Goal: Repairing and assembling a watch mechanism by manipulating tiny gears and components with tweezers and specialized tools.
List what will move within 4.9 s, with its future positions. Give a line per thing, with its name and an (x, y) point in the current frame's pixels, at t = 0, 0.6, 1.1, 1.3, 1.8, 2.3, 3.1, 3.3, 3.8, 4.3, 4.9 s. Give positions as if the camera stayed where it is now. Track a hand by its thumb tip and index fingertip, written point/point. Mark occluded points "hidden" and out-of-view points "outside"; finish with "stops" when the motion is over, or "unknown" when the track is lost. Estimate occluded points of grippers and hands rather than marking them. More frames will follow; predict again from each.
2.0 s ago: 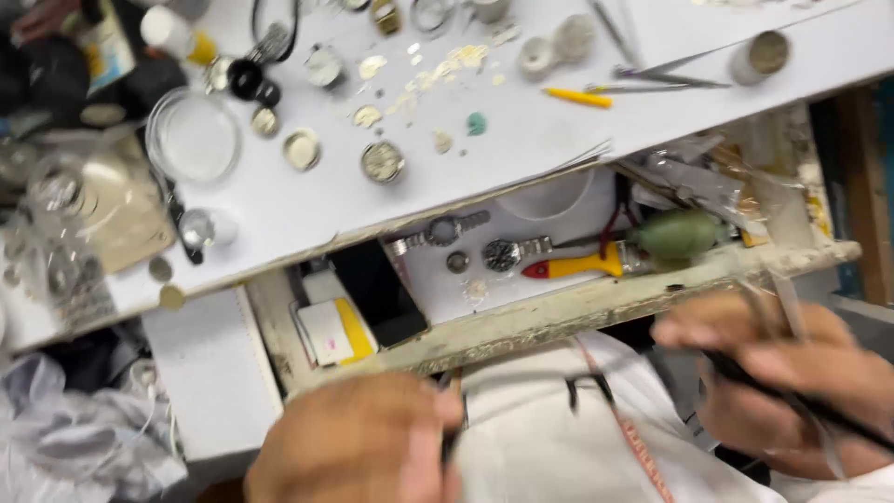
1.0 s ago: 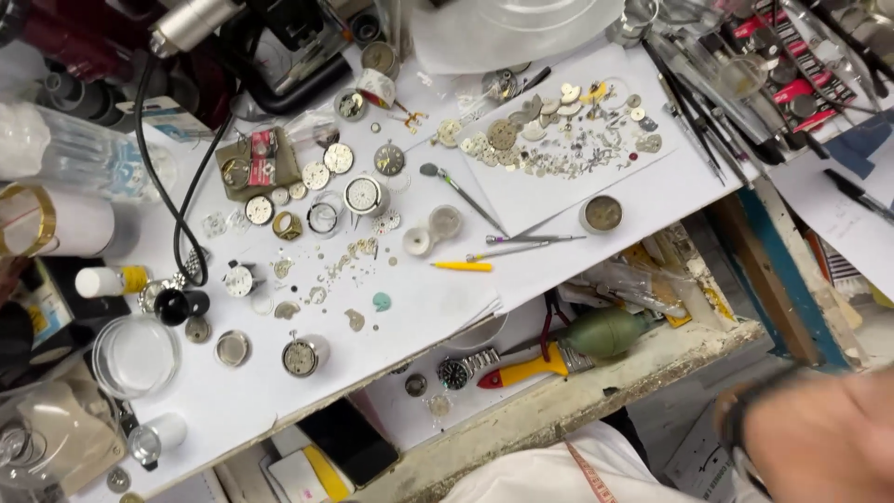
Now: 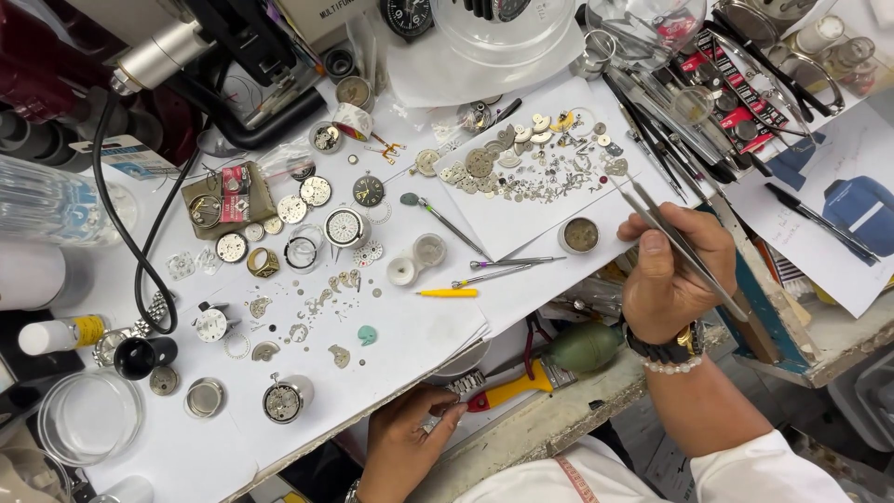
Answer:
steel tweezers: (683, 249) (681, 230) (667, 241) (672, 231) (654, 222) (696, 219) (724, 189) (722, 188) (720, 191) (659, 221) (651, 223)
right hand: (658, 233)/(674, 212) (659, 234)/(685, 180) (626, 212)/(642, 198) (632, 210)/(645, 196) (623, 209)/(632, 199) (665, 199)/(678, 193) (720, 177)/(716, 186) (719, 177)/(716, 186) (716, 182)/(708, 185) (631, 208)/(640, 196) (623, 207)/(630, 200)

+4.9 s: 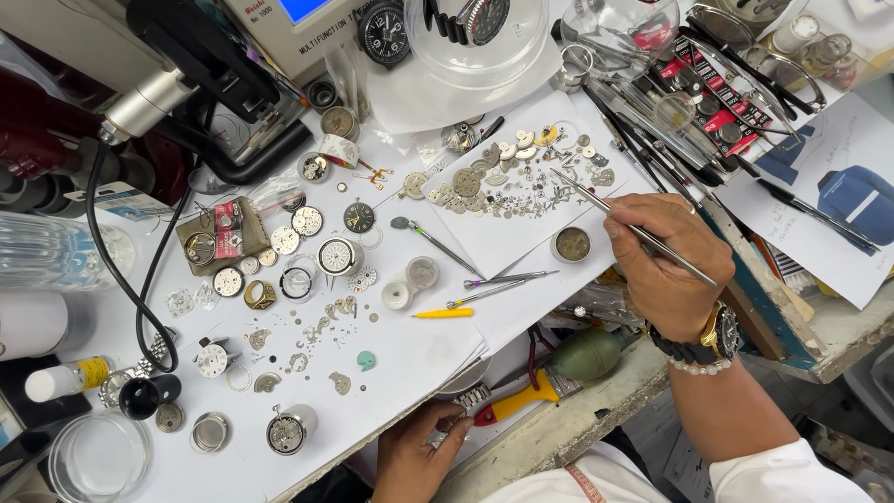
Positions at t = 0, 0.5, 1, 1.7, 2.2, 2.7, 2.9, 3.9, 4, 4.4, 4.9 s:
steel tweezers: (640, 232) (637, 229) (568, 359) (463, 406) (451, 410) (545, 375) (647, 261) (649, 230) (647, 232) (645, 241) (639, 241)
left hand: (469, 423)/(461, 413) (467, 422)/(459, 410) (455, 424)/(451, 411) (461, 434)/(457, 417) (462, 436)/(457, 421) (458, 439)/(454, 421) (464, 437)/(460, 421) (466, 416)/(460, 405) stops
right hand: (611, 217)/(617, 210) (612, 216)/(620, 210) (536, 338)/(535, 340) (443, 394)/(443, 392) (434, 398)/(431, 403) (507, 359)/(509, 350) (606, 241)/(613, 233) (617, 215)/(632, 207) (614, 220)/(626, 207) (611, 226)/(617, 222) (605, 221)/(611, 220)

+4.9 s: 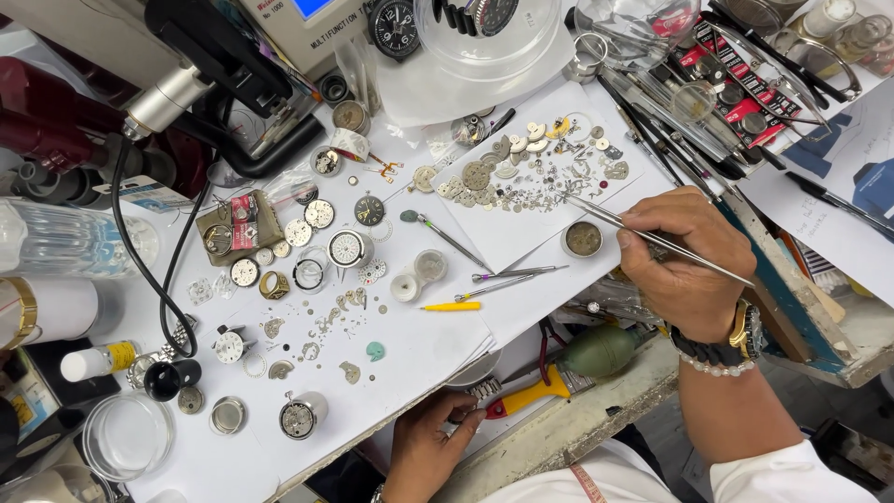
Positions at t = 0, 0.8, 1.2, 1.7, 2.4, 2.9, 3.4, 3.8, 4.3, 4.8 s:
steel tweezers: (661, 242) (655, 241) (673, 236) (623, 240) (615, 235) (639, 233) (594, 291) (595, 293) (569, 358) (460, 426)
left hand: (478, 414)/(474, 405) (479, 415)/(472, 405) (480, 415)/(472, 404) (480, 416)/(473, 403) (480, 418)/(470, 405) (479, 422)/(470, 409) (478, 434)/(476, 414) (480, 435)/(476, 419) (480, 433)/(476, 413) (476, 437)/(469, 424)
right hand: (625, 221)/(632, 220) (617, 222)/(623, 222) (628, 223)/(642, 212) (593, 234)/(596, 219) (585, 229)/(591, 215) (616, 224)/(616, 212) (605, 290)/(601, 293) (604, 291)/(600, 292) (548, 348)/(554, 337) (444, 412)/(436, 407)

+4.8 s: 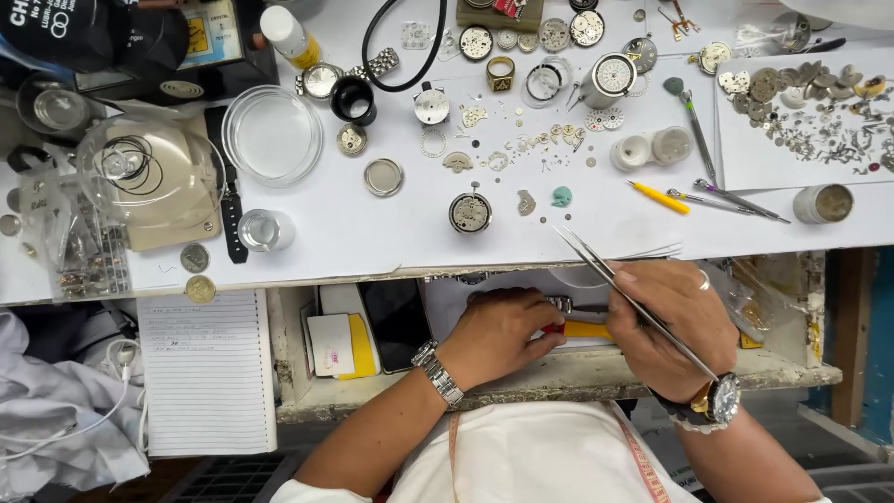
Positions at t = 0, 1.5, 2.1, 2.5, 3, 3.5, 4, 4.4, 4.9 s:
steel tweezers: (640, 306) (500, 394) (512, 317) (507, 308) stops
yellow oiler pen: (659, 197) (642, 192) (692, 199) (672, 168) (679, 182) (591, 245) (584, 240) stops
left hand: (559, 337)/(555, 325) (526, 335)/(534, 326) (535, 273)/(550, 263) (530, 265)/(540, 265) (531, 264)/(538, 264) (536, 274)/(551, 259) stops
right hand: (622, 288)/(625, 278) (638, 207)/(650, 192) (675, 193)/(696, 191) (664, 168)/(672, 158) (674, 184)/(678, 176) (587, 253)/(586, 251) stops

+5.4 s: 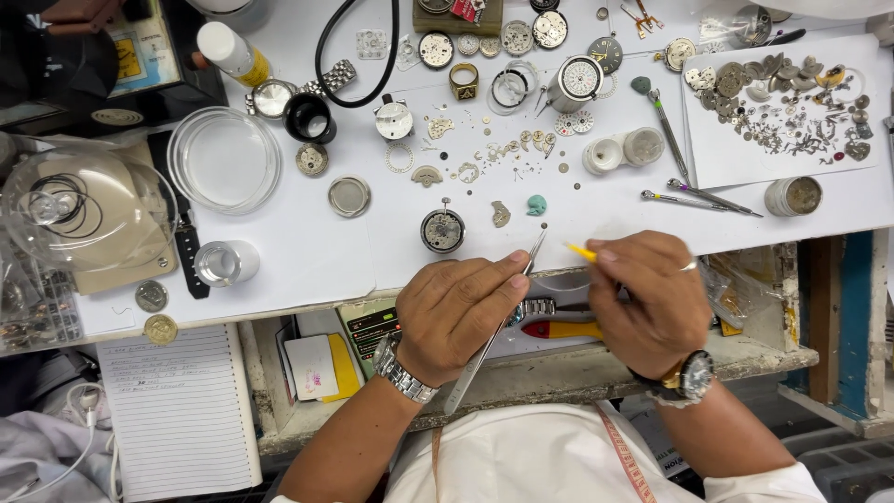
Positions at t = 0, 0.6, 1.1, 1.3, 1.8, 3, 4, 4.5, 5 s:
steel tweezers: (493, 328) (670, 394) (625, 251) (619, 247) (643, 264) (656, 287) (650, 287) (657, 287) (560, 317)
yellow oiler pen: (587, 254) (666, 204) stops
left hand: (519, 292)/(527, 284) (576, 367)/(553, 349) (436, 241)/(401, 217) (428, 237)/(401, 215) (424, 235)/(404, 216) (427, 233)/(414, 221) (429, 234)/(416, 222) (430, 237)/(417, 222) (428, 237)/(424, 219)
right hand: (598, 257)/(598, 258) (627, 380)/(596, 342) (578, 227)/(587, 212) (571, 220)/(577, 208) (599, 240)/(610, 231) (613, 265)/(620, 260) (606, 265)/(615, 261) (610, 267)/(621, 259) (543, 293)/(527, 294)

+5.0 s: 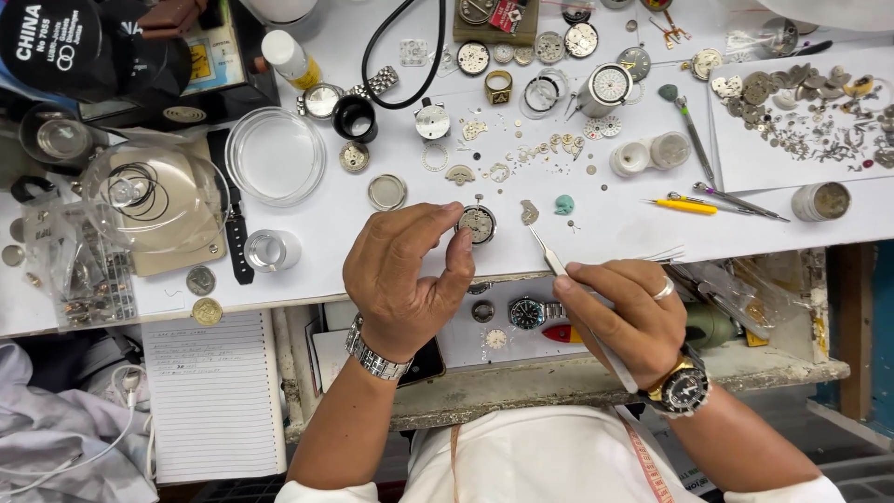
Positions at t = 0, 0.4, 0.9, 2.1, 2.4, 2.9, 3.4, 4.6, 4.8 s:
steel tweezers: (584, 310) (648, 315) (653, 302) (666, 305) (700, 331) (675, 348) (515, 353) (483, 319) (480, 318)
yellow oiler pen: (686, 207) (686, 207) (686, 207) (686, 207) (686, 207) (686, 207) (676, 206) (683, 171) (670, 165)
small metal bridge plate: (528, 212) (589, 214) (604, 206) (605, 228) (605, 234) (621, 238) (569, 250) (539, 238) (538, 237)
left hand: (463, 227)/(460, 209) (464, 228)/(459, 208) (471, 232)/(466, 216) (619, 319)/(633, 312) (658, 315)/(682, 304) (667, 330)/(678, 315) (538, 315)/(539, 325) (504, 296)/(504, 306) (500, 298)/(503, 306)
right hand: (568, 288)/(553, 287) (626, 297)/(614, 294) (636, 282)/(627, 281) (655, 294)/(656, 299) (660, 291)/(679, 310) (655, 324)/(648, 336) (688, 214)/(700, 199) (678, 173)/(688, 159) (667, 167)/(678, 153)

